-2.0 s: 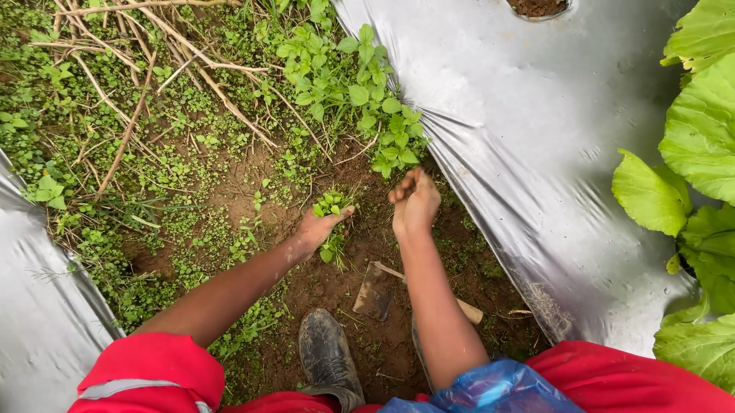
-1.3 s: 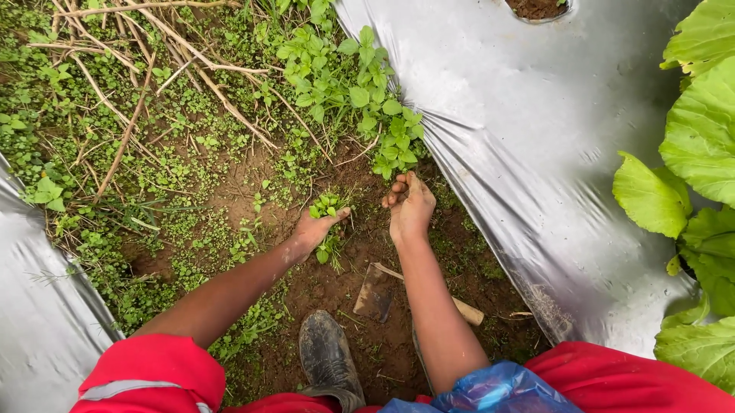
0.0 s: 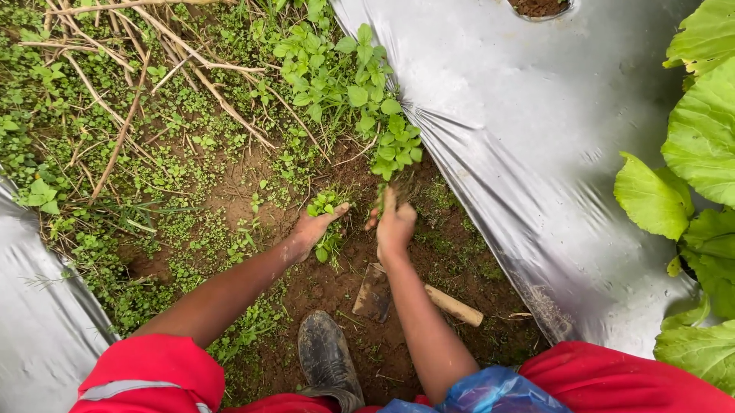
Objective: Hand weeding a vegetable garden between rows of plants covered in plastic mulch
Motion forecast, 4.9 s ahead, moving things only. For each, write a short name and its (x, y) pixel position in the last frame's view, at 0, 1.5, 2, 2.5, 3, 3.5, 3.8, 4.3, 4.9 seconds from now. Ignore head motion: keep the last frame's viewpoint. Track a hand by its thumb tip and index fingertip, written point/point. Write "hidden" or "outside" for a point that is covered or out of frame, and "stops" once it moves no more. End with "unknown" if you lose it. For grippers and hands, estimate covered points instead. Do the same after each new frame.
left hand: (342, 214)/(319, 209) (337, 218)/(319, 210) (350, 208)/(332, 205) (336, 220)/(319, 214) (335, 215)/(315, 210) (338, 220)/(321, 212) (344, 226)/(330, 214) (336, 227)/(323, 216) (339, 230)/(323, 219)
right hand: (390, 192)/(378, 199) (415, 167)/(397, 167) (355, 215)/(349, 218) (398, 163)/(386, 163) (378, 194)/(369, 195) (376, 169)/(366, 176) (383, 165)/(374, 163) (379, 154)/(373, 152) (370, 159)/(361, 155)

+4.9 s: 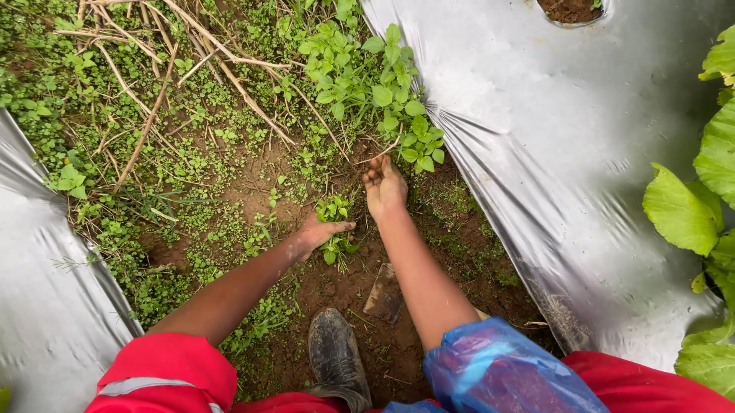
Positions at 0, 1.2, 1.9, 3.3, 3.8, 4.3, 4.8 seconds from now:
left hand: (353, 230)/(337, 219) (351, 222)/(336, 212) (362, 215)/(344, 214) (366, 228)/(336, 219) (359, 218)/(341, 215) stops
right hand: (389, 161)/(380, 157) (414, 178)/(398, 184) (423, 170)/(405, 177) (433, 148)/(414, 149) (411, 170)/(400, 173) (377, 205)/(376, 202) (399, 167)/(395, 159)

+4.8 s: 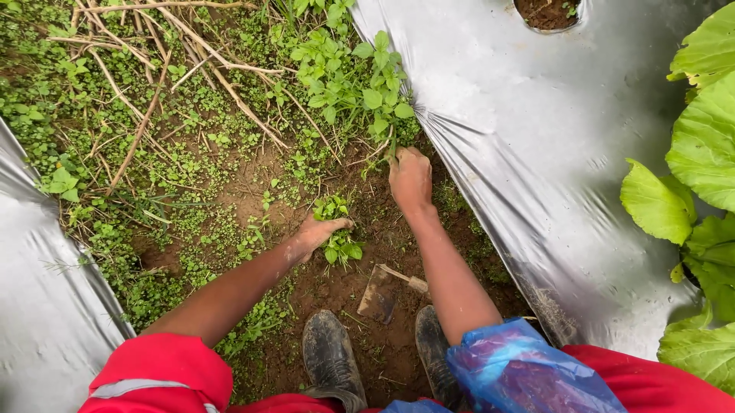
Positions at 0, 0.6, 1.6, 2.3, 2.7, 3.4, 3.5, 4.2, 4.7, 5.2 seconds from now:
bunch of small green weeds: (336, 229) (339, 224) (334, 224) (325, 223) (327, 225) (330, 223) (328, 212) (329, 249) (331, 253) (338, 255)
left hand: (350, 224)/(327, 218) (354, 207)/(339, 213) (344, 213)/(327, 214) (332, 214)/(310, 211) (335, 213)/(310, 210) (349, 216)/(321, 211) (343, 210)/(316, 193) (316, 241)/(329, 240) (325, 238)/(334, 236) (313, 246)/(348, 235)
right hand: (390, 169)/(385, 161) (381, 192)/(375, 188) (363, 181)/(360, 187) (363, 222)/(369, 200) (375, 198)/(377, 191) (375, 218)/(377, 217) (375, 227)/(379, 225) (367, 219)/(363, 212) (362, 218)/(367, 199) (371, 221)/(378, 215)

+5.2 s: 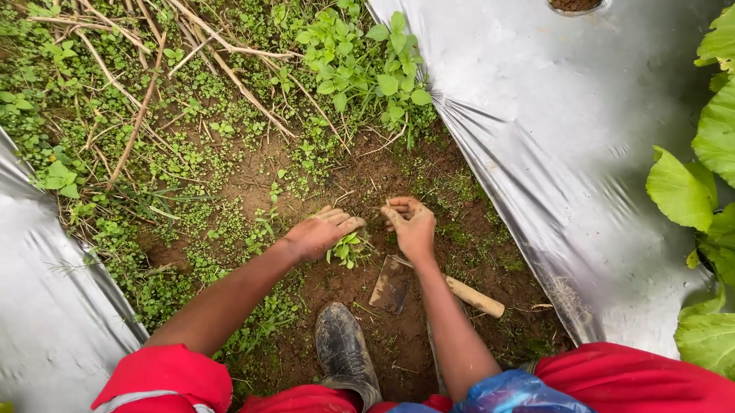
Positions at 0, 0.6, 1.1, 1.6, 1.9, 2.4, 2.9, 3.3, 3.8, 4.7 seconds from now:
bunch of small green weeds: (348, 247) (368, 229) (360, 225) stops
left hand: (324, 239)/(359, 226) (353, 216)/(365, 211) (341, 223)/(366, 204) (349, 226)/(365, 206) (348, 227)/(365, 205) (339, 231)/(364, 204) (343, 233)/(363, 205) (339, 233)/(362, 207) (349, 230)/(363, 205) (349, 230)/(365, 202)
right hand: (383, 211)/(389, 206) (418, 146)/(430, 123) (418, 158)/(415, 151) (410, 135)/(413, 118) (410, 164)/(414, 161) (409, 139)/(410, 127) (411, 154)/(411, 129) (400, 171)/(398, 161) (427, 123)/(423, 126) (427, 139)/(417, 141)

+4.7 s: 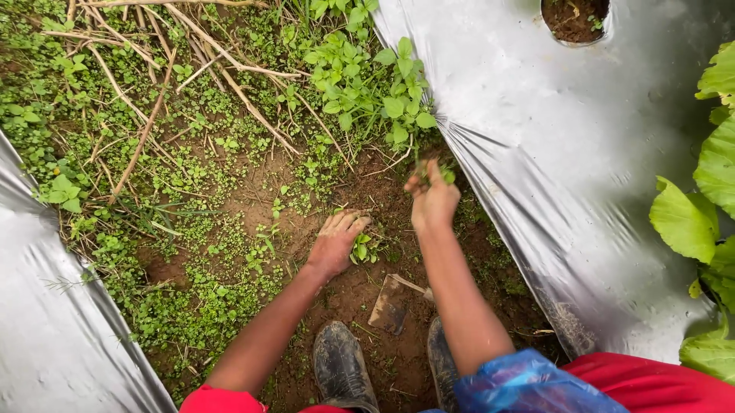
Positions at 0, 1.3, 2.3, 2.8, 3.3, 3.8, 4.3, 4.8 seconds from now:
broad-leaved weed with roots: hidden (410, 124) (410, 124) (410, 130) (412, 127) (415, 130) (451, 173) (365, 211)
thin pale curved twig: (392, 165) (392, 165) (392, 165) (405, 176) (398, 171) (398, 170) (407, 203) (357, 236)
left hand: (351, 250)/(368, 222) (335, 244)/(364, 222) (332, 243)/(364, 223) (353, 249)/(366, 224) (347, 251)/(366, 226) (344, 250)/(367, 224) (348, 254)/(368, 225) (349, 240)/(357, 199)
right hand: (432, 164)/(422, 165) (424, 176)/(411, 183) (410, 166)/(411, 156) (413, 149)/(433, 135) (414, 147)/(406, 146) (422, 144)/(416, 148) (432, 176)/(423, 175) (373, 221)/(373, 218)

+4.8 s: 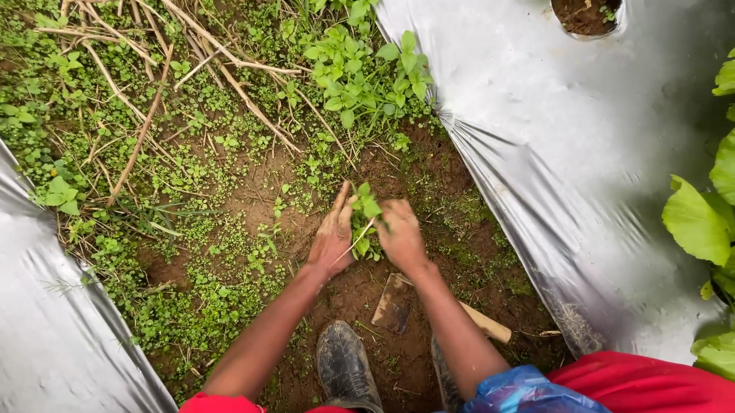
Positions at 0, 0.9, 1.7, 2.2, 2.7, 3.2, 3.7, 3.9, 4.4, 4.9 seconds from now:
broad-leaved weed with roots: (366, 209) (360, 228) (360, 236) (359, 234) (364, 238) stops
thin pale curved twig: (357, 240) (360, 267) stops
left hand: (350, 238)/(358, 196) (348, 227)/(353, 213) (353, 225)/(362, 209) (350, 232)/(356, 222) (361, 236)/(392, 211) (354, 238)/(379, 196) (353, 246)/(371, 206) stops
right hand: (374, 219)/(374, 215) (371, 225)/(355, 201) (372, 230)/(370, 216) (366, 226)/(369, 217) (408, 136)/(394, 134) (379, 207)/(381, 211) (397, 131)/(390, 130) (404, 147)/(397, 149) (433, 115)/(420, 120) (431, 123)/(411, 134)

